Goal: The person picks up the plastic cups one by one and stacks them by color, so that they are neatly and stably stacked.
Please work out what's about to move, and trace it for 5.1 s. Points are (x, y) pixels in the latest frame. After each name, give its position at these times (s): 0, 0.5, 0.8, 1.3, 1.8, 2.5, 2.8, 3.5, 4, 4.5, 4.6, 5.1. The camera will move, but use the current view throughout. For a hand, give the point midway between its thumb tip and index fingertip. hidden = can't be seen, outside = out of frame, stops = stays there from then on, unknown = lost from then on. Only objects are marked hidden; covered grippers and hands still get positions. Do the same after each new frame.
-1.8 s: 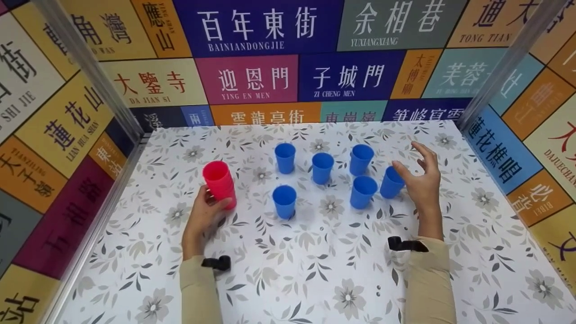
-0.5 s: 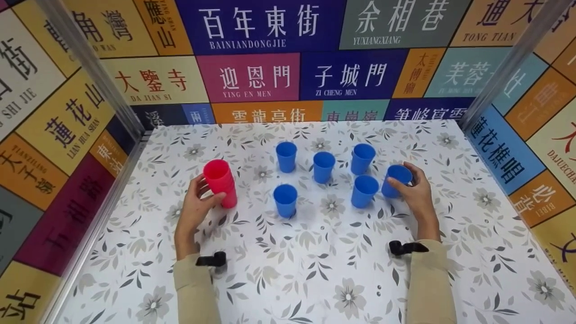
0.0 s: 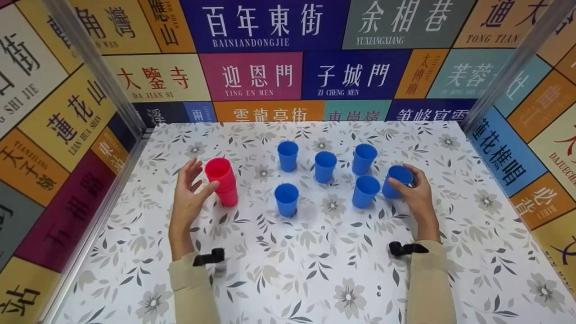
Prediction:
blue plastic cup: (287, 200) (287, 200) (287, 200) (287, 200) (287, 200) (287, 199) (286, 200) (292, 191) (310, 179) (342, 159) (350, 158) (387, 156)
left hand: (213, 165) (220, 159) (250, 163) (274, 167) (288, 176) (295, 187) (295, 189) (301, 183) (319, 172) (352, 151) (360, 149) (397, 145)

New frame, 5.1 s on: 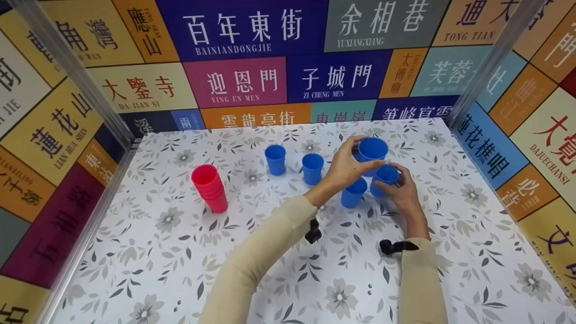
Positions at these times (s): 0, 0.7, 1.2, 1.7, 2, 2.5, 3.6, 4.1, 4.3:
blue plastic cup: (372, 155) (390, 157) (391, 162) (387, 173) stops
left hand: (380, 144) (399, 145) (398, 152) (394, 154) (385, 151) (367, 157) (361, 182) (363, 181) (364, 177)

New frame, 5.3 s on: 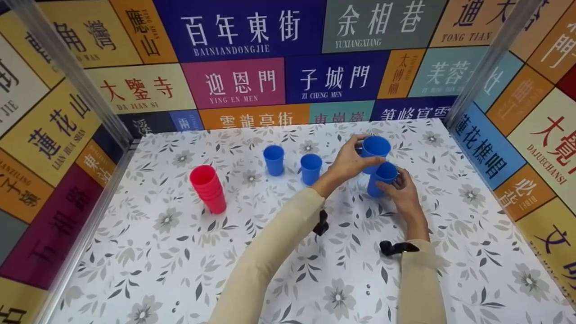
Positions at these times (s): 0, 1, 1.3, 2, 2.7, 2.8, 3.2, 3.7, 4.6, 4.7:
blue plastic cup: (374, 153) (386, 170) stops
blue plastic cup: (311, 169) (311, 169) (311, 169) (311, 169) (311, 169) (311, 169) (311, 169) (310, 168) (332, 155) (336, 154)
left hand: (382, 142) (397, 148) (386, 147) (345, 141) (326, 147) (324, 149) (322, 156) (319, 158) (341, 143) (345, 142)

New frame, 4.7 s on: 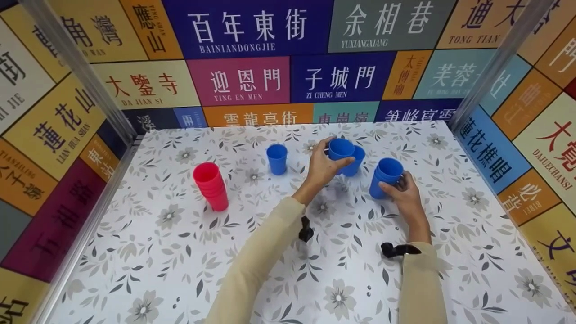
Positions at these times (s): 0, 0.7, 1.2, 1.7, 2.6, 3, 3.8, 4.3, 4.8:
blue plastic cup: (340, 154) (373, 149) (395, 147) (396, 156) (391, 167) stops
left hand: (349, 142) (380, 139) (402, 138) (403, 147) (387, 141) (369, 137) (359, 145) (357, 150) (355, 153)

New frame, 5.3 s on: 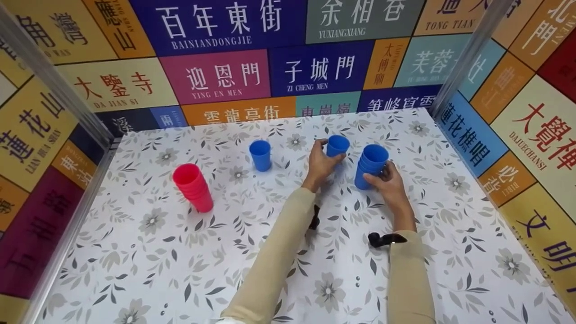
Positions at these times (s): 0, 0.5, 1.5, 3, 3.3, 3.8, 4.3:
blue plastic cup: (337, 149) (333, 148) (355, 137) (379, 140) (377, 152) stops
left hand: (341, 144) (338, 141) (359, 130) (383, 134) (378, 135) (352, 135) (319, 139)

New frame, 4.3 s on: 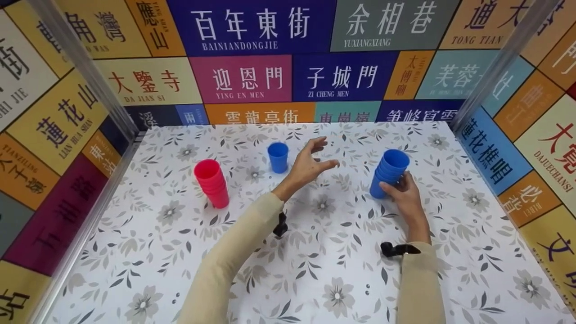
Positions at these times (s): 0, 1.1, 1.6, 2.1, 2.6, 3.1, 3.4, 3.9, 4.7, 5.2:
blue plastic cup: (278, 157) (278, 157) (278, 157) (278, 156) (283, 154) (305, 146) (319, 145) (343, 144) (380, 143) (392, 132)
left hand: (338, 145) (283, 136) (279, 144) (284, 147) (290, 145) (312, 137) (327, 136) (352, 136) (388, 134) (400, 124)

